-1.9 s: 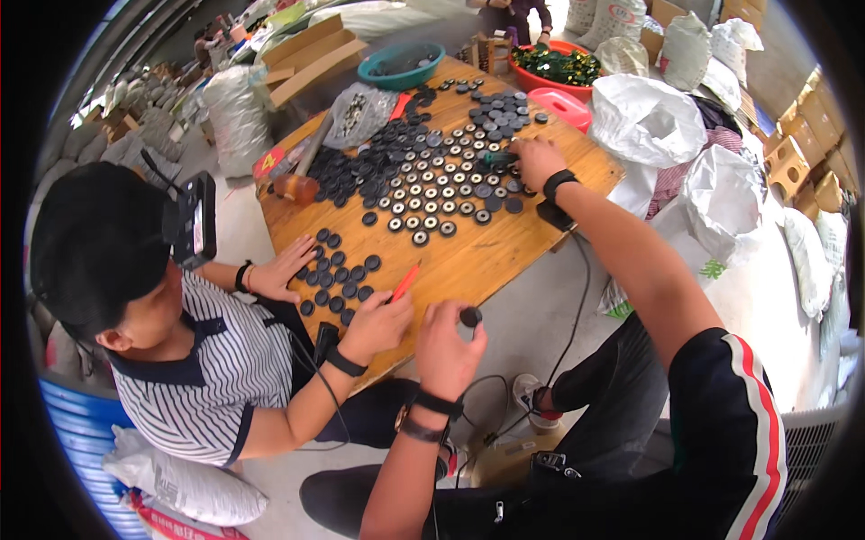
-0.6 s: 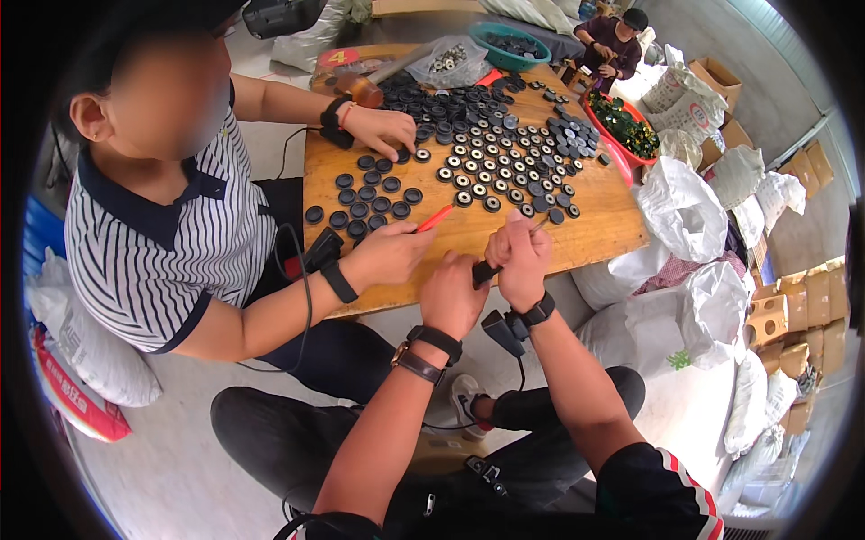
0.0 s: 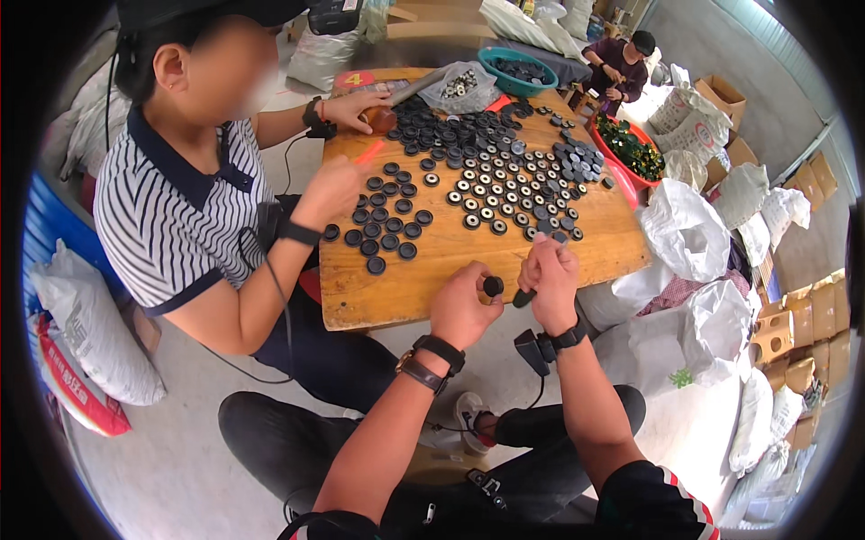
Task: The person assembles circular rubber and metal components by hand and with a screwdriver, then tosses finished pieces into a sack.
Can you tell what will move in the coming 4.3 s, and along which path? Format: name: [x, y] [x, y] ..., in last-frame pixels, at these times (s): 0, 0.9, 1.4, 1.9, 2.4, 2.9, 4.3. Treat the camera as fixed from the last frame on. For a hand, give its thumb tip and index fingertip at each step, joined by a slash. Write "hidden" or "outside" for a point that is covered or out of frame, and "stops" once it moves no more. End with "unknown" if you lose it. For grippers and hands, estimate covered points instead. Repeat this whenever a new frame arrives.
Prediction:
green-handled screwdriver: [530, 289] [529, 286] [535, 258] [534, 299] [532, 350] [557, 371] [445, 252]
black round rubber and metal component: [493, 286] [493, 286] [490, 285] [493, 292] [503, 339] [490, 365] [456, 338]
black rubber cap: hidden hidden hidden hidden hidden [433, 379] [419, 353]
left hand: [496, 300]/[487, 279] [496, 296]/[490, 267] [497, 295]/[488, 266] [495, 304]/[488, 275] [489, 358]/[499, 330] [484, 387]/[486, 348] [446, 361]/[448, 334]
right hand: [540, 239]/[534, 265] [531, 238]/[527, 258] [524, 232]/[522, 265] [513, 274]/[519, 278] [493, 345]/[492, 327] [521, 365]/[507, 340] [461, 345]/[450, 341]

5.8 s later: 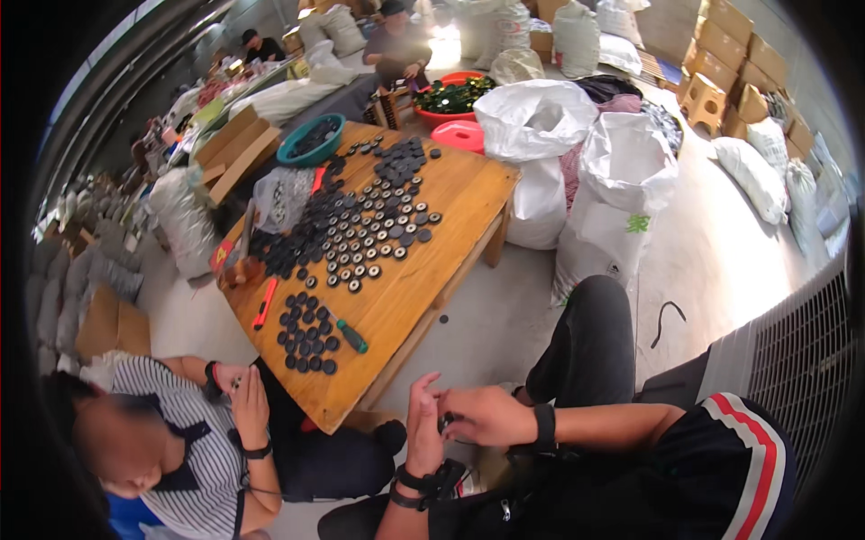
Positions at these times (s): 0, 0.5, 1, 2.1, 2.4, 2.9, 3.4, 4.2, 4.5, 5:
green-handled screwdriver: [347, 331] [347, 331] [347, 331] [358, 318] [414, 293] [405, 283] [389, 300] [393, 299] [394, 295] [395, 287]
black round rubber and metal component: [445, 420] [458, 425] [460, 442] [407, 380] [405, 358] [409, 318] [408, 320] [408, 317] stops
left hand: [423, 394]/[436, 377] [453, 427]/[444, 419] [446, 436]/[443, 436] [399, 381]/[401, 379] [414, 366]/[398, 353] [419, 325]/[398, 310] stops
right hand: [451, 427]/[440, 410] [460, 422]/[456, 415] [455, 438]/[455, 431] [362, 328]/[362, 308] [416, 285]/[406, 283] [401, 271]/[394, 274] [396, 287]/[398, 300] [399, 289]/[404, 300] stops

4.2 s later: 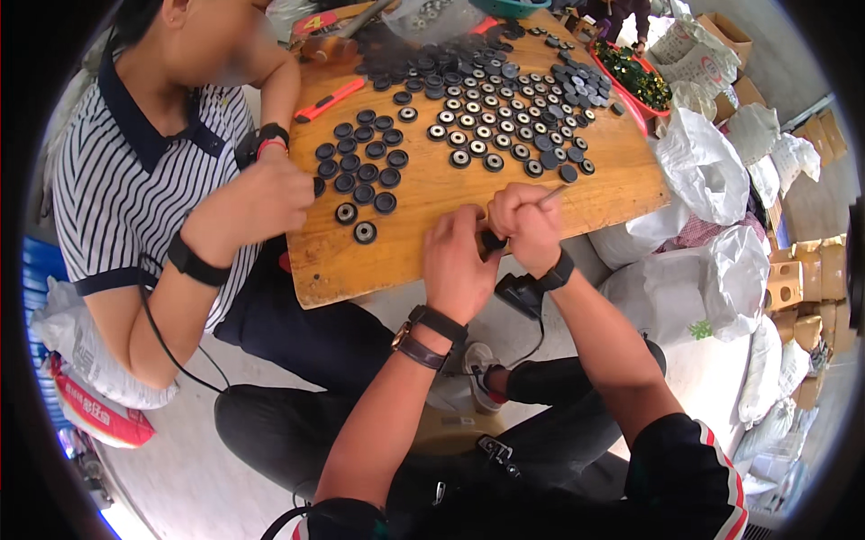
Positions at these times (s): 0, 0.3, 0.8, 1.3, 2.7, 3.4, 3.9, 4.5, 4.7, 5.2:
green-handled screwdriver: [520, 224] [522, 219] [537, 215] [562, 230] [597, 310] [630, 292] [589, 285] [579, 274] [597, 290] [671, 274]
black round rubber and metal component: [488, 242] [492, 239] [494, 242] [491, 245] [504, 267] [524, 283] [490, 275] [493, 272] [485, 275] [481, 279]
left hand: [498, 255]/[480, 224] [499, 255]/[481, 223] [495, 253]/[477, 225] [496, 255]/[485, 222] [495, 286]/[480, 253] [519, 306]/[511, 259] [479, 301]/[471, 257] [491, 289]/[480, 254] [484, 300]/[476, 260] [480, 299]/[471, 260]
right hand: [521, 213]/[518, 230] [519, 216]/[518, 232] [527, 215]/[526, 234] [541, 228]/[537, 243] [509, 292]/[528, 276] [569, 278]/[548, 281] [533, 280]/[508, 253] [536, 281]/[520, 265] [545, 289]/[533, 280] [551, 282]/[540, 274]

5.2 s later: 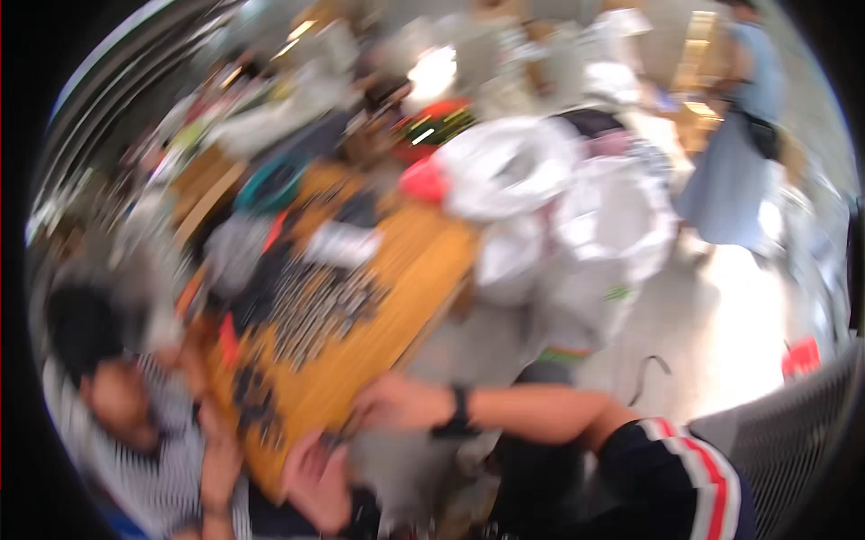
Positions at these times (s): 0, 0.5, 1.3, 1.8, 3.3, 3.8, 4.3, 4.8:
green-handled screwdriver: [391, 372] [419, 317] [401, 349] [424, 321] [384, 431] [389, 429] [372, 435] [377, 439]
black round rubber and metal component: [331, 440] hidden hidden [336, 443] [343, 458] [341, 453] [345, 447] [351, 451]
left hand: [339, 452]/[316, 433] [336, 448]/[315, 433] [339, 453]/[319, 437] [344, 455]/[327, 436] [355, 473]/[327, 455] [353, 467]/[323, 448] [353, 458]/[327, 444] [355, 461]/[338, 451]
right hand: [370, 415]/[359, 416] [400, 324]/[402, 257] [393, 336]/[373, 287] [411, 318]/[409, 270] [378, 436]/[352, 441] [380, 429]/[351, 439] [364, 449]/[340, 440] [366, 452]/[346, 444]

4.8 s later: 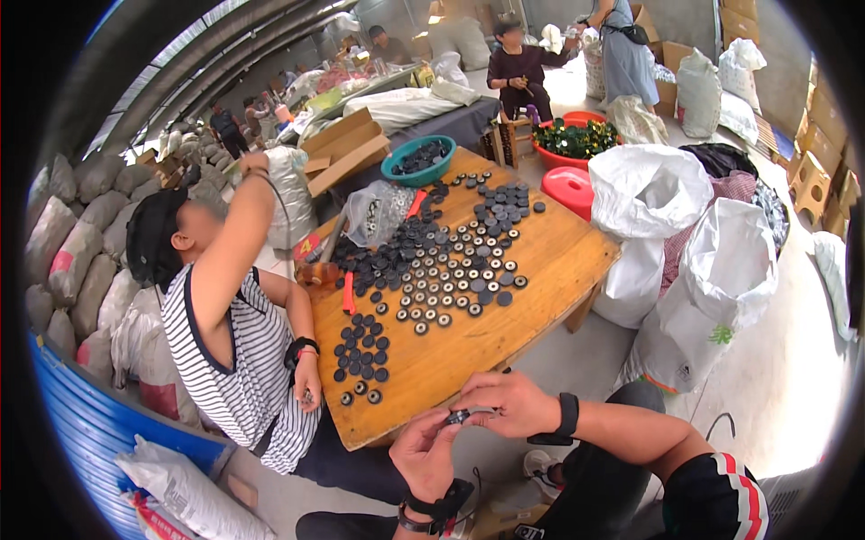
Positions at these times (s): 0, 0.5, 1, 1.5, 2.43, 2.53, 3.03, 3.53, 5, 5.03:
green-handled screwdriver: [488, 412] [483, 411] [486, 411] [488, 416] [694, 270] [640, 287] [553, 313] [462, 304] [423, 303] [423, 303]
black round rubber and metal component: [457, 417] [459, 416] [460, 417] [460, 422] [748, 243] [757, 273] hidden hidden hidden hidden
black rubber cap: hidden hidden hidden hidden hidden hidden [436, 464] hidden [421, 515] [421, 514]
left hand: [456, 428]/[444, 414] [455, 422]/[446, 411] [457, 422]/[449, 413] [457, 429]/[448, 419] [425, 440]/[426, 430] [427, 440]/[428, 430] [432, 465]/[432, 457] [425, 492]/[424, 485] [438, 511]/[438, 505] [439, 510]/[438, 504]
right hand: [472, 422]/[457, 409] [469, 420]/[457, 407] [470, 420]/[459, 409] [473, 420]/[460, 414] [676, 240]/[673, 228] [634, 252]/[632, 239] [551, 297]/[552, 285] [449, 296]/[458, 276] [533, 219]/[534, 213] [533, 220]/[535, 216]

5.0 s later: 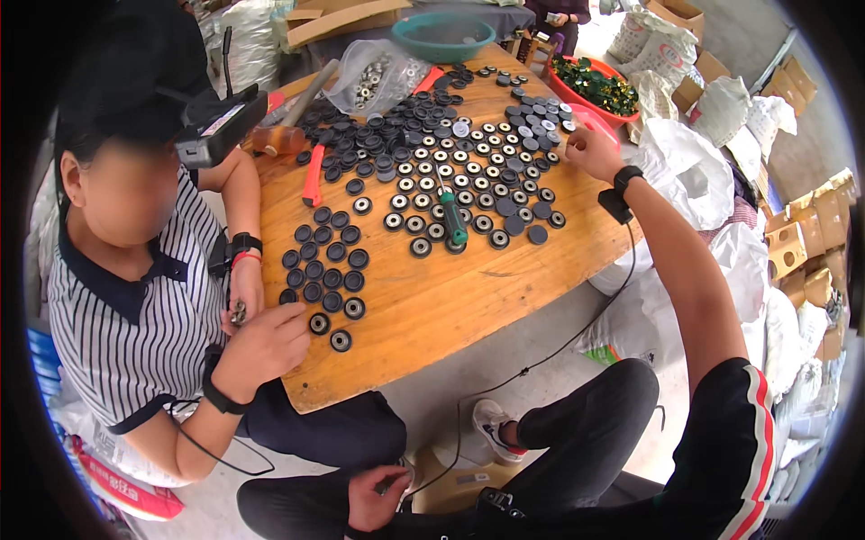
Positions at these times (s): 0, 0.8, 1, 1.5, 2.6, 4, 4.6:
bunch of dark gray discs: [538, 123] [538, 123] [538, 123] [549, 118] [586, 209] [601, 225] [601, 225]
black rubber cap: [385, 483] [404, 485] [400, 483] [395, 482] [404, 487] hidden [416, 442]
dark gray disc: hidden hidden hidden hidden [607, 212] [489, 417] [457, 430]
left hand: [406, 478]/[405, 471] [428, 481]/[425, 472] [423, 481]/[421, 474] [419, 478]/[416, 471] [427, 485]/[427, 477] [423, 465]/[439, 443] [440, 440]/[441, 433]
right hand: [571, 149]/[572, 146] [488, 181]/[512, 152] [468, 181]/[486, 151] [514, 138]/[513, 115] [620, 223]/[604, 202] [501, 424]/[490, 411] [450, 441]/[438, 431]

